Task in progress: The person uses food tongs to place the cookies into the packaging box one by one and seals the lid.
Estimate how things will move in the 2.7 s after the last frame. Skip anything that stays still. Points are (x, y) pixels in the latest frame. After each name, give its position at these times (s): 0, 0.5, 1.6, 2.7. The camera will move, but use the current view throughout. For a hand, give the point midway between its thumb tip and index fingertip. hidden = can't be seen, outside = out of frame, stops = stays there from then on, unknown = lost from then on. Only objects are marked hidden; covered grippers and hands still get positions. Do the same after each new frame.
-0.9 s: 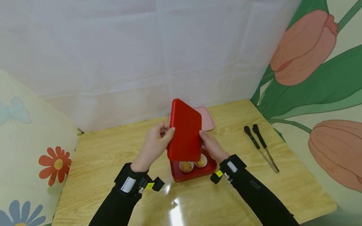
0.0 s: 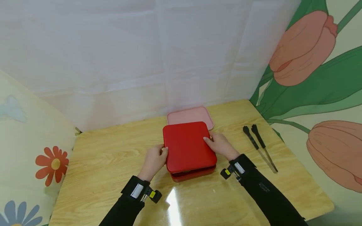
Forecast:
left hand: (163, 149) (164, 157) stops
right hand: (199, 138) (199, 143) (200, 146) (200, 146)

